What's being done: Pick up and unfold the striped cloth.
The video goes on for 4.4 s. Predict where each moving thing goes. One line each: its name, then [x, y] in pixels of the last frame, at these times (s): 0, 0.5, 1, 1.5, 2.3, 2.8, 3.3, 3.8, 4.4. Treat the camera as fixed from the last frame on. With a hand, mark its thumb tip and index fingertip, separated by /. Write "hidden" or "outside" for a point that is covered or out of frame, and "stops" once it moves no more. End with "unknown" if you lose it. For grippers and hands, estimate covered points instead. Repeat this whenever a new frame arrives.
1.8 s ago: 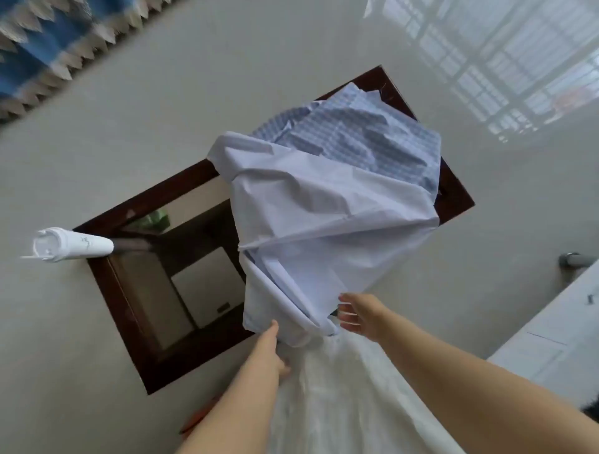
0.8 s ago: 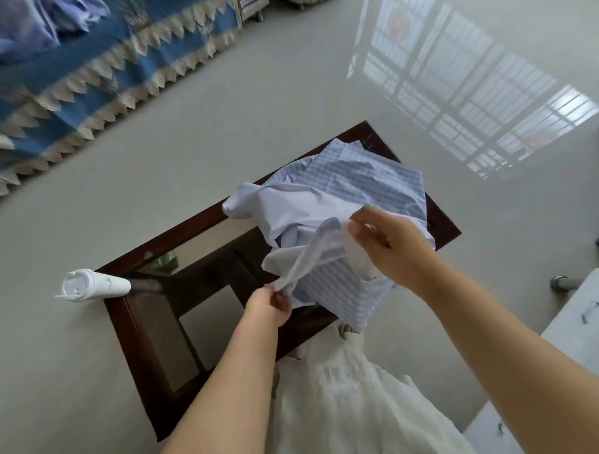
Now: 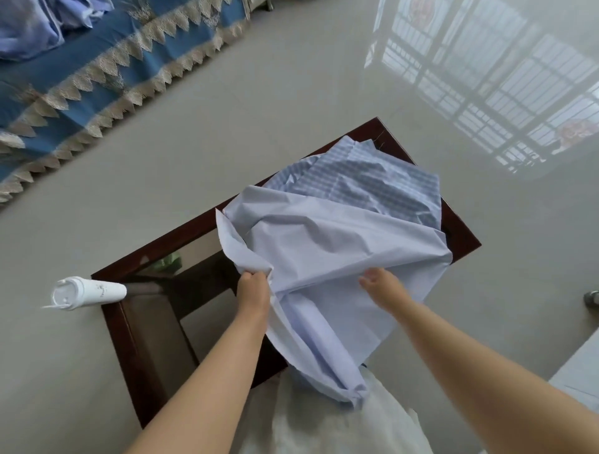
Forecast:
blue checked cloth: [337, 248] [345, 238] [347, 237] [364, 230] [379, 260] [401, 328] [372, 357] [414, 400] outside
left hand: [266, 270]/[263, 264] [296, 262]/[294, 268] [316, 274]/[315, 260] [330, 258]/[337, 270] [299, 256]/[303, 273] [404, 274]/[397, 273] [458, 363]/[465, 295] outside/[561, 432] outside
right hand: [359, 279]/[365, 277] [378, 253]/[380, 244] [366, 236]/[369, 231] [345, 299]/[346, 300] [474, 237]/[462, 242] [407, 292]/[391, 307] [414, 352]/[410, 343] outside outside

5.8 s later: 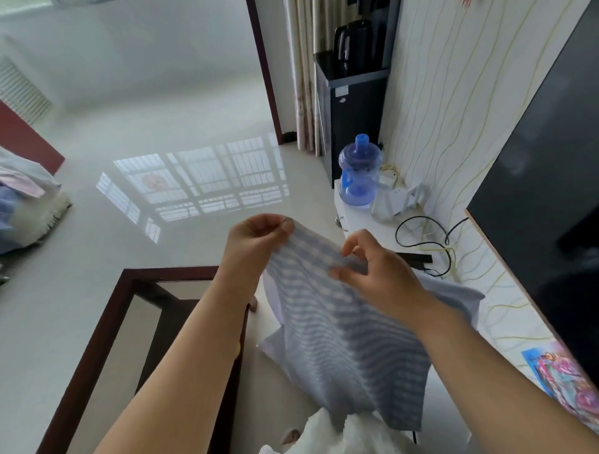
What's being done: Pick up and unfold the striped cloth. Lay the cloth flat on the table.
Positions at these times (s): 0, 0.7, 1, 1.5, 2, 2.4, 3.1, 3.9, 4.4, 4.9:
blue checked cloth: [342, 337] [268, 312] [238, 289] [212, 268] [227, 305] [234, 314] [236, 325] [231, 334] [229, 308] [238, 279]
left hand: [292, 225]/[292, 225] [189, 196]/[186, 193] [83, 164]/[70, 145] outside [42, 217]/[38, 206] [74, 225]/[75, 221] [92, 217]/[93, 214] [225, 243]/[225, 243] [189, 198]/[184, 200] [89, 165]/[92, 178]
right hand: [326, 269]/[344, 253] [304, 272]/[310, 265] [305, 219]/[315, 220] [295, 166]/[321, 176] [287, 218]/[302, 212] [289, 230]/[305, 229] [278, 225]/[292, 234] [277, 276]/[293, 255] [308, 277]/[321, 277] [294, 201]/[306, 179]

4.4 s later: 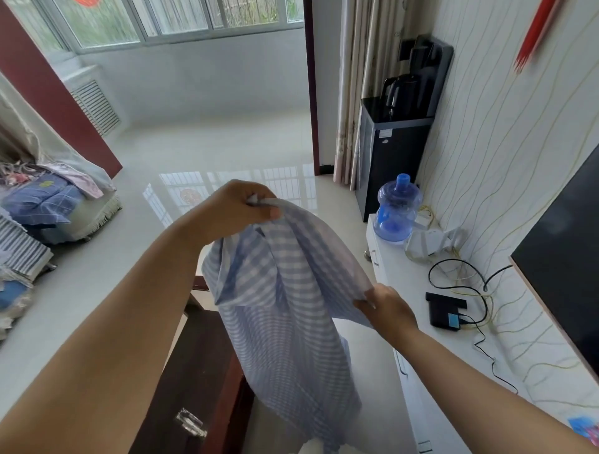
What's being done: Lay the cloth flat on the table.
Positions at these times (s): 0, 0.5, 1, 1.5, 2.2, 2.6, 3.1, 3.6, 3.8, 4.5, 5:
blue checked cloth: [290, 314] [306, 287] [284, 269] [298, 288] [314, 269] [314, 270] [326, 265] [335, 295] [326, 312] [326, 328] [337, 334]
left hand: [280, 211]/[280, 211] [199, 175]/[199, 186] [195, 156]/[197, 156] [178, 204]/[183, 210] [165, 171]/[169, 177] [183, 173]/[190, 176] [246, 153]/[223, 158] [309, 173]/[320, 200] [307, 177]/[321, 206] [313, 204]/[341, 227] [335, 227]/[342, 222]
right hand: [358, 298]/[369, 300] [367, 223]/[377, 207] [411, 253]/[417, 262] [430, 202]/[432, 207] [467, 141]/[470, 149] [475, 168]/[470, 176] [470, 171]/[460, 179] [329, 203]/[328, 199] [314, 217]/[304, 204] [319, 220]/[321, 229] [336, 217]/[343, 217]

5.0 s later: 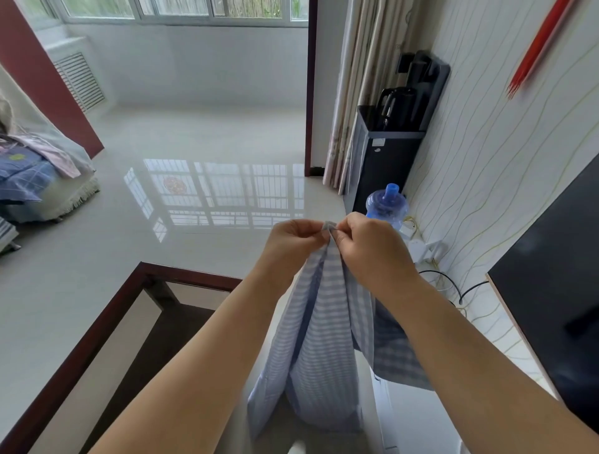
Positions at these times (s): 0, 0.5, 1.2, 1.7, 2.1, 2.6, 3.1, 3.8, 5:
blue checked cloth: [323, 342] [331, 350] [333, 349] [328, 316] [320, 306] [294, 283] [295, 287] [282, 312] [294, 311]
left hand: [329, 233]/[337, 229] [333, 236]/[344, 236] [330, 221]/[338, 233] [328, 152]/[336, 163] [296, 140]/[306, 150] [227, 157]/[237, 159] [232, 154]/[243, 158] [232, 179]/[242, 164] [201, 183]/[213, 174]
right hand: [331, 223]/[338, 224] [334, 233]/[337, 237] [336, 239]/[344, 230] [356, 279]/[364, 274] [357, 303]/[362, 302] [400, 216]/[399, 220] [394, 276]/[405, 265] [373, 356]/[383, 356] [416, 271]/[431, 273]

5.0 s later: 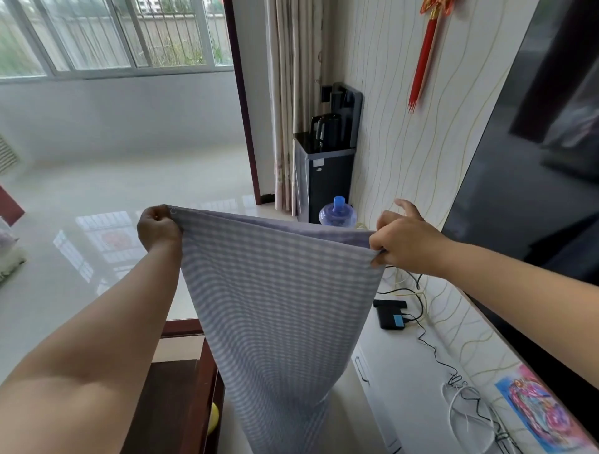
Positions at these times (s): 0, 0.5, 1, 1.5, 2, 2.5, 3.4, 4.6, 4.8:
blue checked cloth: [276, 318] [284, 311] [283, 317] [286, 295] [273, 265] [236, 216] [125, 390] outside outside
left hand: [164, 220]/[174, 210] [173, 201]/[184, 199] [210, 236]/[214, 237] [181, 204]/[177, 202] [190, 155]/[184, 156] [141, 137]/[129, 137] outside outside outside
right hand: [371, 257]/[382, 256] [384, 207]/[391, 189] [371, 221]/[389, 221] [339, 178]/[344, 180] [317, 140]/[321, 143] [276, 138]/[281, 139] [104, 424]/[114, 419] outside outside

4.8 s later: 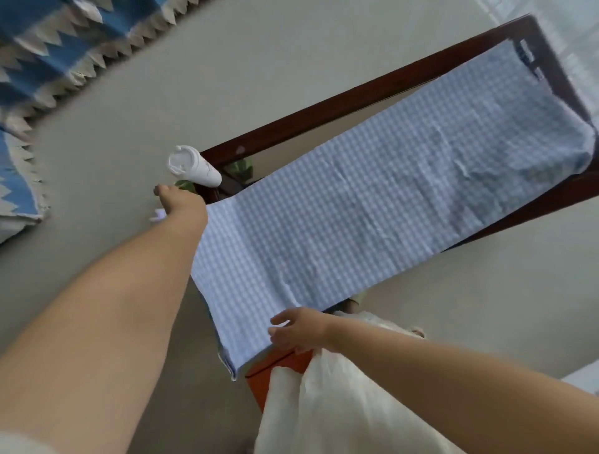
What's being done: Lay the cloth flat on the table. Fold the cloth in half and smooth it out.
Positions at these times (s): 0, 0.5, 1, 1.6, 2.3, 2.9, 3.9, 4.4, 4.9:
blue checked cloth: [374, 201] [374, 201] [374, 201] [384, 193] [342, 218] [335, 226] stops
left hand: [190, 217]/[180, 208] [386, 197]/[378, 178] [458, 188]/[456, 165] [448, 218]/[456, 199] [364, 188]/[353, 173] [385, 261]/[390, 234] [369, 244]/[373, 232] [365, 250]/[379, 235] [369, 252]/[381, 237]
right hand: [266, 329]/[270, 321] [439, 223]/[441, 219] [508, 185]/[512, 193] [512, 204]/[513, 205] [366, 263]/[362, 254] [413, 265]/[418, 269] [401, 267]/[412, 259] [414, 272]/[419, 260] [421, 272]/[417, 271]

